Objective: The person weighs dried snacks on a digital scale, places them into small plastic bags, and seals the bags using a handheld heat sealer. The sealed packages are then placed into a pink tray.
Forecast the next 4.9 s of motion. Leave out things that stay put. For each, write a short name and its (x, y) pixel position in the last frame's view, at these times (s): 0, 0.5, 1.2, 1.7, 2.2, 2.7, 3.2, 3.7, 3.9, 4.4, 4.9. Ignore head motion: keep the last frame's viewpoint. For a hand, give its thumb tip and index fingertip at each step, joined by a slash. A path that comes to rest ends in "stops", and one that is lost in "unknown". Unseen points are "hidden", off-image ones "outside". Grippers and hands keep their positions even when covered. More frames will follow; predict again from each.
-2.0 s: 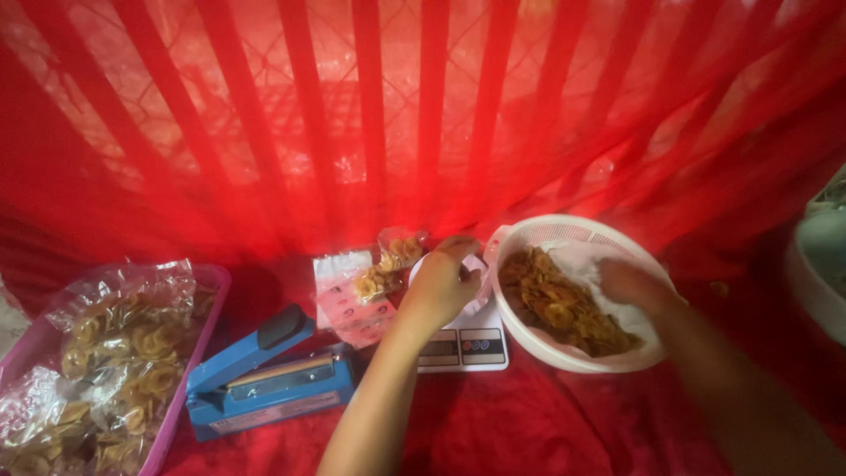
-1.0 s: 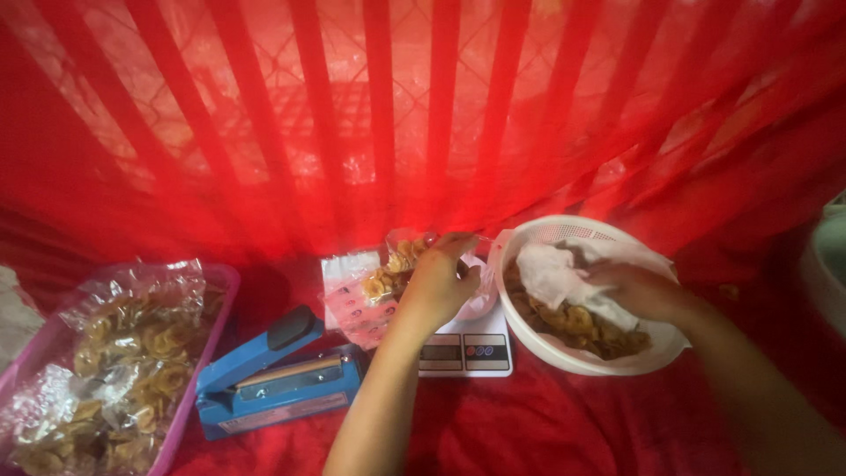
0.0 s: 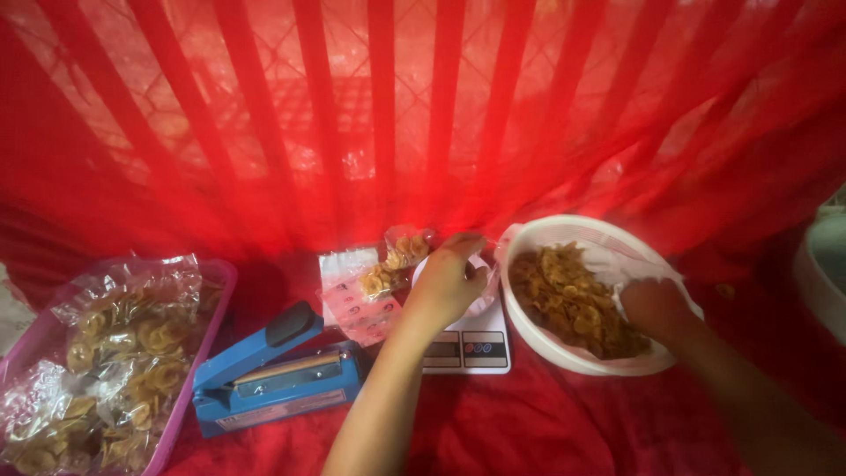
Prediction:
small clear plastic bag: (484, 271) (484, 269) (499, 278) (530, 278) (535, 278) (538, 284) (502, 271) (486, 260) (488, 259) stops
white paper towel: (629, 274) (670, 302) (670, 302) (670, 302) (670, 302) (670, 302) (631, 282) (594, 291) (595, 289) (609, 281) (614, 269)
golden dried chip: hidden hidden (577, 280) (546, 266) (544, 255) (552, 263) hidden hidden hidden hidden hidden
left hand: (484, 273)/(487, 244) (485, 273)/(486, 242) (497, 279)/(500, 250) (530, 280)/(534, 270) (532, 285)/(541, 267) (540, 276)/(545, 264) (505, 262)/(511, 255) (485, 248)/(484, 231) (491, 253)/(493, 237) stops
right hand: (619, 308)/(619, 291) (591, 313)/(589, 298) (592, 278)/(587, 274) (556, 269)/(544, 261) (552, 260)/(541, 245) (569, 261)/(559, 253) (597, 263)/(590, 252) (604, 317)/(593, 306) (579, 289)/(571, 279) (606, 302)/(595, 260) (616, 272)/(605, 262)

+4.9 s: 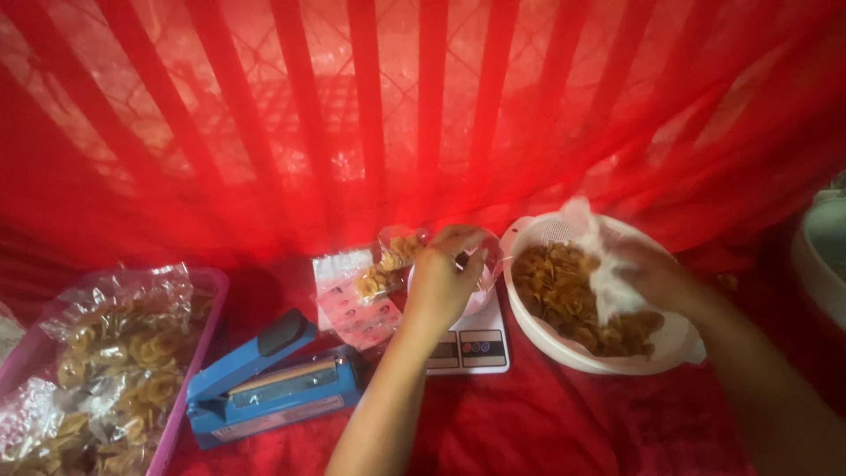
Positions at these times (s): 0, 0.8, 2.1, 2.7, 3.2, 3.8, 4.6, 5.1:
small clear plastic bag: (484, 260) (488, 268) (484, 274) (482, 272) (485, 276) (490, 281) stops
white paper towel: (607, 266) (600, 257) (611, 284) stops
left hand: (483, 253)/(483, 236) (485, 262)/(490, 248) (478, 270)/(488, 260) (468, 272)/(472, 250) (475, 276)/(482, 250) (483, 280)/(492, 258) stops
right hand: (611, 267)/(600, 258) (621, 252)/(607, 232) (500, 262)/(498, 254) (603, 312)/(601, 307) (580, 305)/(584, 299) (557, 269)/(549, 262) (580, 304)/(579, 306) (578, 275)/(569, 270)

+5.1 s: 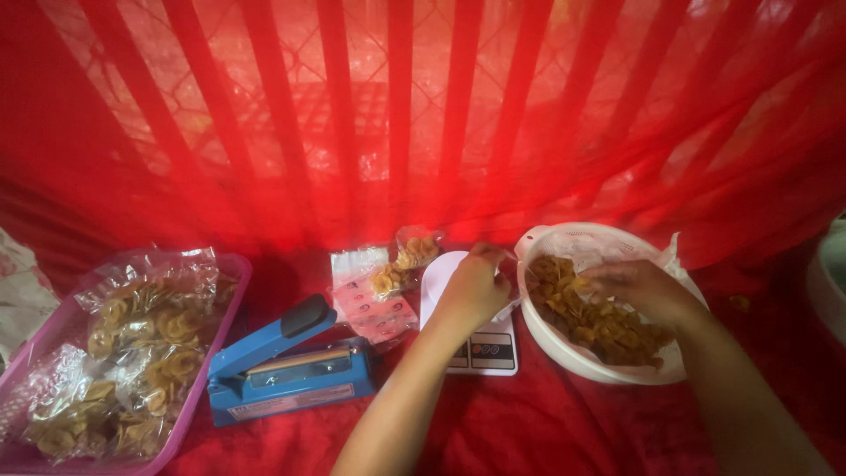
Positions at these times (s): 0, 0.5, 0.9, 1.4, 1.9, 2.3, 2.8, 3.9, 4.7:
small clear plastic bag: (506, 283) (503, 277) (504, 275) (505, 275) (495, 267) (495, 266) (500, 269) (503, 272) (498, 264)
white paper towel: (625, 258) (625, 258) (625, 258) (625, 258) (611, 268) (601, 282) (594, 264) (561, 276) (578, 272)
left hand: (497, 277)/(512, 260) (494, 276)/(507, 260) (495, 275)/(505, 256) (497, 274)/(508, 258) (479, 267)/(486, 240) (480, 269)/(487, 243) (485, 270)/(489, 245) (489, 273)/(493, 247) (483, 267)/(490, 243)
right hand: (593, 282)/(583, 277) (554, 275)/(561, 278) (592, 317)/(598, 318) (535, 263)/(532, 251) (595, 288)/(584, 259) (609, 328)/(609, 317) (610, 294)/(588, 282) (572, 302)/(556, 292) (601, 302)/(588, 291)

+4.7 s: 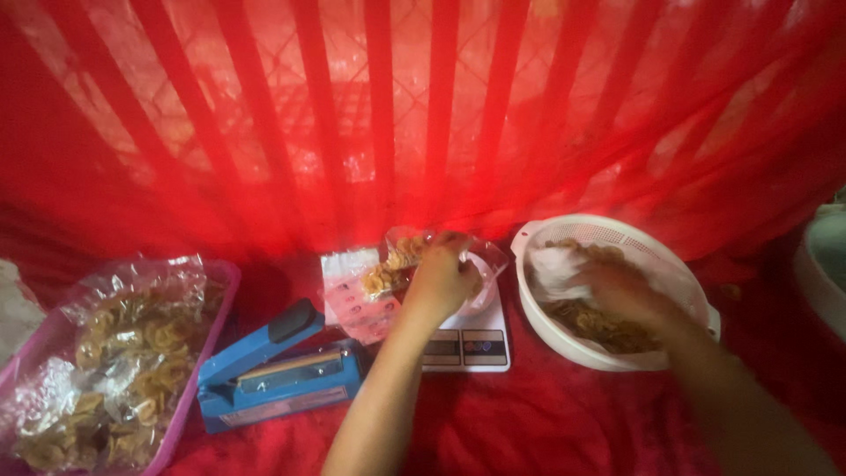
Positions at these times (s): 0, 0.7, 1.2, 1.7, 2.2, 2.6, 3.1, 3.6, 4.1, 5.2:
small clear plastic bag: (484, 264) (487, 268) (489, 271) (493, 278) (488, 270) (490, 270) (497, 280) (487, 267) stops
white paper towel: (563, 271) (640, 272) (640, 272) (640, 272) (640, 272) (640, 272) (640, 272) (608, 284) (566, 271) (647, 290)
left hand: (469, 268)/(475, 244) (469, 270)/(477, 245) (475, 272)/(481, 247) (481, 273)/(490, 257) (473, 269)/(478, 247) (475, 271)/(481, 248) (493, 275)/(495, 260) (471, 267)/(473, 243) stops
right hand: (589, 299)/(576, 288) (555, 285)/(545, 273) (567, 292)/(562, 279) (512, 253)/(511, 248) (555, 265)/(546, 261) (548, 291)/(544, 285) (526, 253)/(518, 249) (609, 287)/(610, 278) (568, 284)/(560, 274) (643, 309)/(626, 293)

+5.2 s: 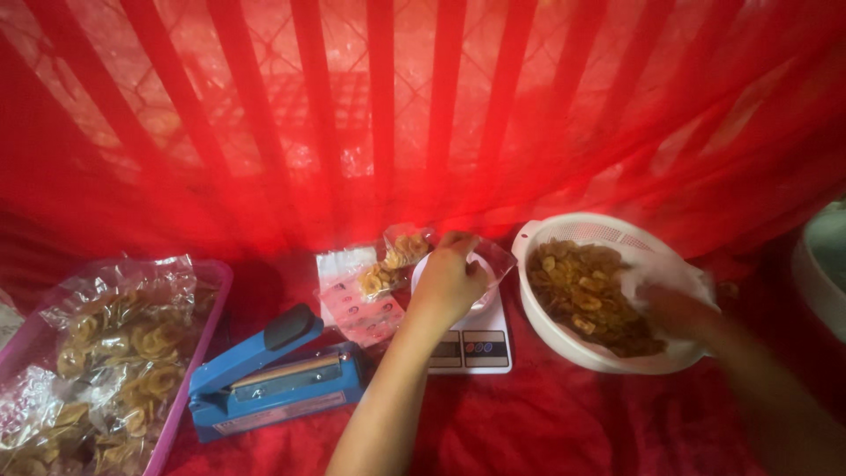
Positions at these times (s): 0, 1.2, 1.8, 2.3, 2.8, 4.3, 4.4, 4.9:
white paper towel: (650, 287) (627, 281) (581, 273) (598, 285) (594, 307) (601, 270) (622, 270) (643, 300)
right hand: (646, 306)/(629, 290) (584, 280)/(572, 269) (579, 272)/(565, 259) (615, 326)/(590, 308) (616, 331)/(597, 327) (588, 289)/(584, 275) (607, 289)/(607, 278) (556, 275)/(551, 270)

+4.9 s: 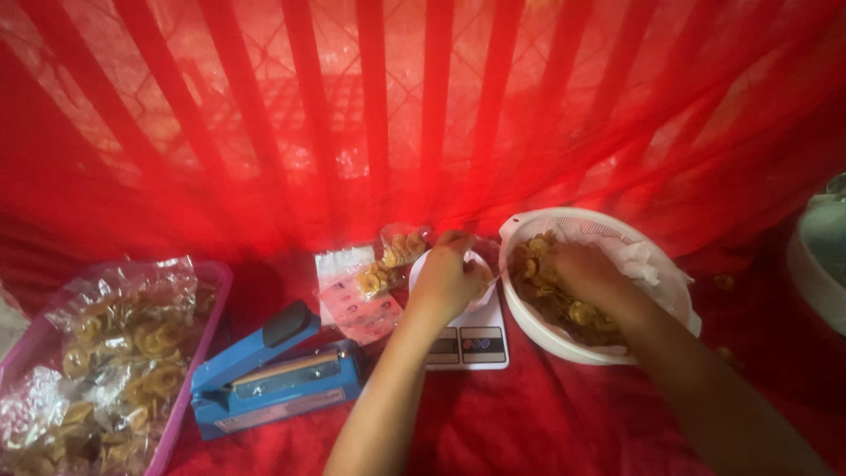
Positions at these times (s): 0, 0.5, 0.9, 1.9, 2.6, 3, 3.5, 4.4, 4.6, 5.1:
small clear plastic bag: (484, 264) (490, 273) (484, 270) (485, 269) (496, 275) (491, 275) (496, 277) (489, 271) (491, 272) (479, 262)
golden dried chip: hidden hidden hidden hidden hidden hidden hidden (552, 242) (514, 251) hidden
left hand: (474, 268)/(474, 245) (486, 269)/(494, 257) (474, 267)/(486, 252) (477, 269)/(487, 249) (499, 273)/(498, 255) (488, 274)/(489, 250) (499, 275)/(497, 254) (482, 269)/(490, 247) (487, 268)/(492, 249) (470, 260)/(472, 242)
right hand: (553, 271)/(548, 266) (544, 248)/(533, 240) (535, 245)/(530, 238) (536, 284)/(537, 282) (557, 264)/(550, 258) (529, 294)/(526, 288) (529, 245)/(525, 243) (559, 241)/(558, 237) (527, 247)/(523, 242) (524, 252)/(525, 251)

